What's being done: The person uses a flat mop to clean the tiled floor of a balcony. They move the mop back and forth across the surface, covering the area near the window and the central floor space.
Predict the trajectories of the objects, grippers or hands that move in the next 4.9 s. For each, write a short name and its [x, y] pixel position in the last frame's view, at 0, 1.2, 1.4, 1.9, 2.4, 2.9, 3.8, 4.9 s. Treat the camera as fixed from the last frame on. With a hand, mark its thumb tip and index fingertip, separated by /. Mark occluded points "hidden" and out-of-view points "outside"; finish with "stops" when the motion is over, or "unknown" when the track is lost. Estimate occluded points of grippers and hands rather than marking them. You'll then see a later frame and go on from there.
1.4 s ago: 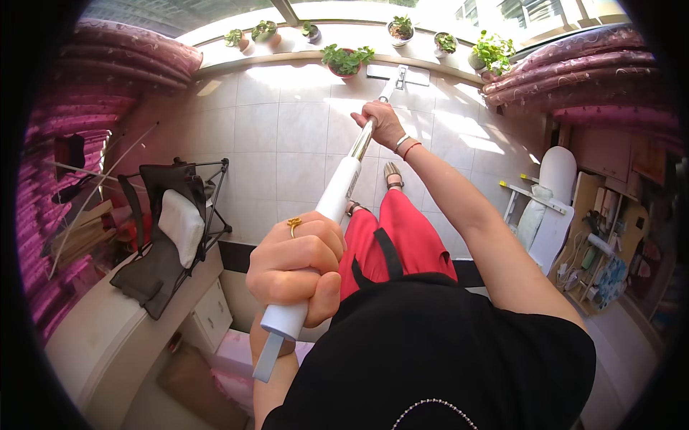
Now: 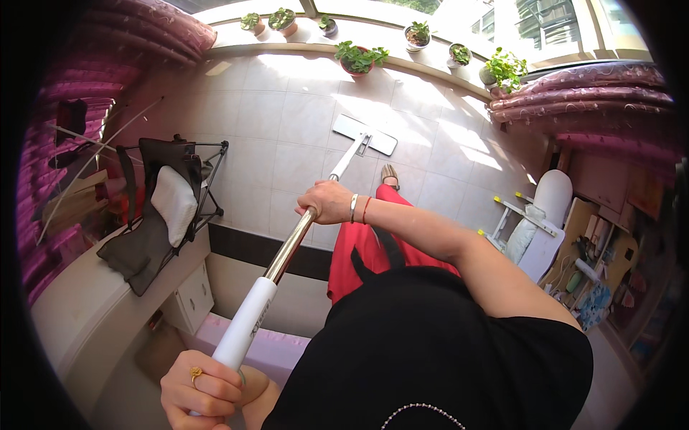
white flat mop with metal pole: [293, 241] [333, 208] [421, 162] [311, 236] [454, 192] [500, 161] [503, 174] [497, 179]
left hand: outside/[218, 425] [270, 399]/[237, 385] [415, 274]/[381, 278] [235, 413]/[218, 403] [509, 400]/[469, 373] [541, 223]/[532, 227] [531, 239]/[524, 239] [516, 210]/[511, 213]
right hand: [300, 212]/[314, 212] [336, 181]/[346, 183] [413, 139]/[422, 146] [314, 203]/[319, 206] [418, 168]/[418, 168] [478, 144]/[479, 143] [482, 149]/[486, 154] [482, 163]/[487, 164]

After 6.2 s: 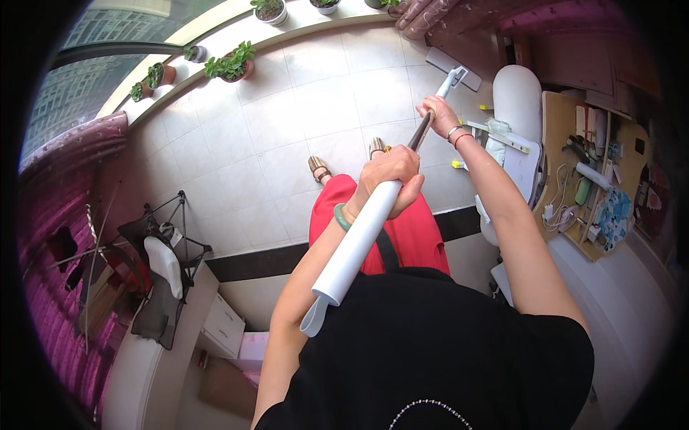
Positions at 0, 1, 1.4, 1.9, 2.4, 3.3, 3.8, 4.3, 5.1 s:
white flat mop with metal pole: [420, 132] [261, 204] [355, 130] [457, 92] [402, 148] [350, 229] [294, 292] [374, 270] [266, 324]
left hand: [414, 184]/[398, 189] [209, 321]/[217, 318] [317, 189]/[322, 204] [465, 109]/[468, 115] [396, 194]/[382, 205] [342, 309]/[328, 315] [316, 394]/[297, 397] [391, 367]/[369, 364] [275, 402]/[261, 402]
right hand: [414, 110]/[424, 116] [286, 162]/[292, 161] [364, 107]/[369, 109] [450, 79]/[454, 80] [406, 123]/[413, 126] [356, 180]/[367, 181] [286, 238]/[299, 235] [365, 217]/[374, 218] [264, 272]/[275, 269]

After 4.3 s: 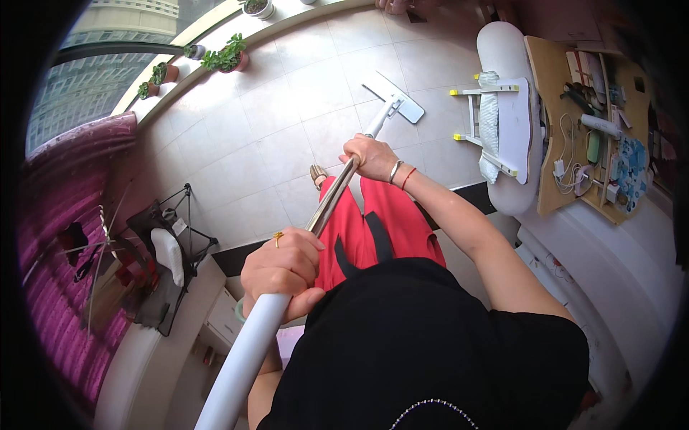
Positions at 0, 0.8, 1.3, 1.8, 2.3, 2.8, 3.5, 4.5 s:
white flat mop with metal pole: [336, 192] [228, 271] [335, 248] [285, 292] [375, 284] [414, 266] [279, 322] [362, 294]
left hand: [330, 294]/[303, 290] [211, 352]/[199, 351] [317, 327]/[299, 325] [282, 378]/[270, 379] [362, 350]/[356, 352] [398, 311]/[394, 320] [288, 391]/[275, 397] [349, 364]/[341, 362]
right hand: [341, 157]/[352, 160] [242, 226]/[254, 225] [347, 207]/[358, 210] [291, 245]/[295, 245] [385, 248]/[389, 245] [420, 238]/[425, 237] [275, 269]/[290, 270] [370, 244]/[379, 247]

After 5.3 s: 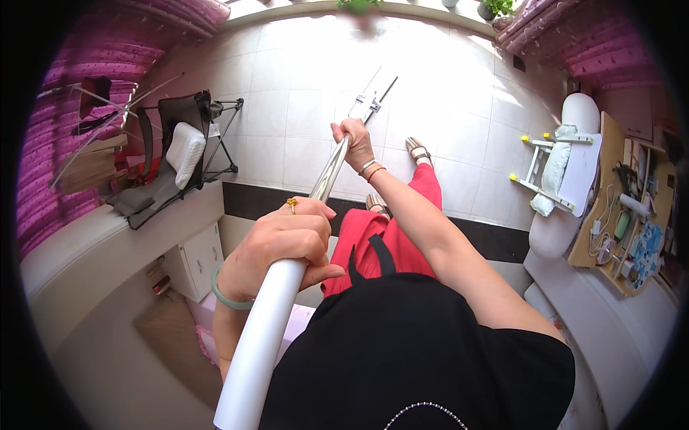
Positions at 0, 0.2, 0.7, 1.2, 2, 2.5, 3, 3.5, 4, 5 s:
white flat mop with metal pole: [332, 170] [353, 156] [385, 88] [285, 186] [359, 132] [313, 264] [423, 57] [371, 186] [406, 52] [423, 82]
left hand: [348, 278]/[313, 268] [392, 270]/[349, 261] [380, 93]/[353, 102] [253, 226]/[250, 240] [342, 166]/[328, 181] [278, 342]/[279, 349] [430, 60]/[423, 68] [379, 235]/[373, 256] [423, 46]/[419, 50] [419, 81]/[415, 92]
right hand: [332, 127]/[342, 136] [344, 125]/[358, 130] [389, 83]/[400, 88] [304, 159]/[307, 157] [372, 113]/[376, 113] [335, 229]/[338, 226] [416, 57]/[425, 55] [372, 174]/[374, 172] [397, 57]/[406, 55] [423, 85]/[430, 84]

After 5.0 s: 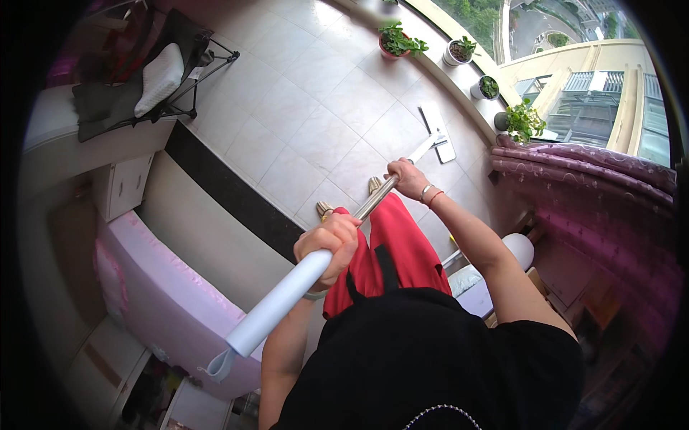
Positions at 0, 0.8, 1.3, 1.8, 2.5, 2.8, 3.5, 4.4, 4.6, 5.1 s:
white flat mop with metal pole: [377, 197] [266, 261] [395, 209] [286, 248] [336, 243] [270, 276] [491, 222] [257, 288] [262, 290] [471, 216]
left hand: [353, 240]/[341, 251] [231, 344]/[222, 344] [384, 251]/[373, 259] [269, 338]/[254, 339] [308, 304]/[299, 313] [267, 363]/[258, 370] [509, 260]/[503, 261] [229, 362]/[230, 367] [239, 371]/[239, 374] [488, 256]/[482, 263]
right hand: [386, 177]/[393, 178] [290, 227]/[292, 225] [401, 185]/[407, 189] [297, 208]/[305, 208] [353, 207]/[355, 208] [277, 232]/[284, 231] [482, 194]/[485, 201] [275, 247]/[275, 245] [277, 251]/[280, 248] [458, 189]/[463, 196]

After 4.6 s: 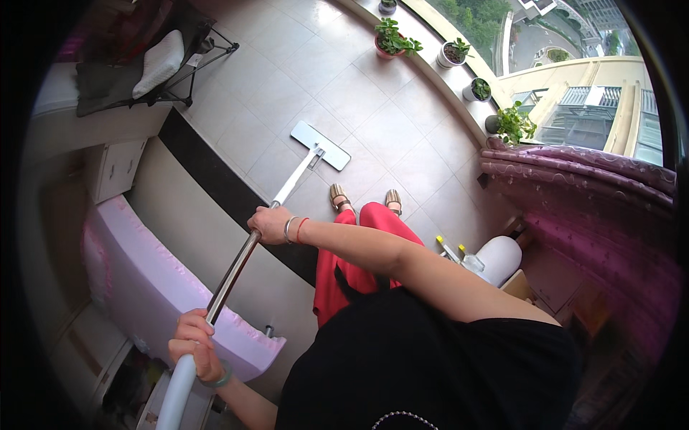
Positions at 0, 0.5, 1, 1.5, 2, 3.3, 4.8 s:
white flat mop with metal pole: [236, 269] [454, 206] [369, 208] [328, 136] [335, 159] [604, 144] [552, 124]
left hand: [200, 344]/[201, 348] [470, 239]/[463, 245] [391, 282]/[383, 298] [332, 174]/[323, 184] [338, 196]/[318, 208] [675, 216]/[675, 202] [645, 148]/[641, 149]
right hand: [257, 235]/[260, 233] [443, 184]/[448, 191] [362, 173]/[363, 175] [331, 115]/[333, 116] [334, 140]/[340, 146] [548, 109]/[543, 122] [496, 121]/[494, 126]

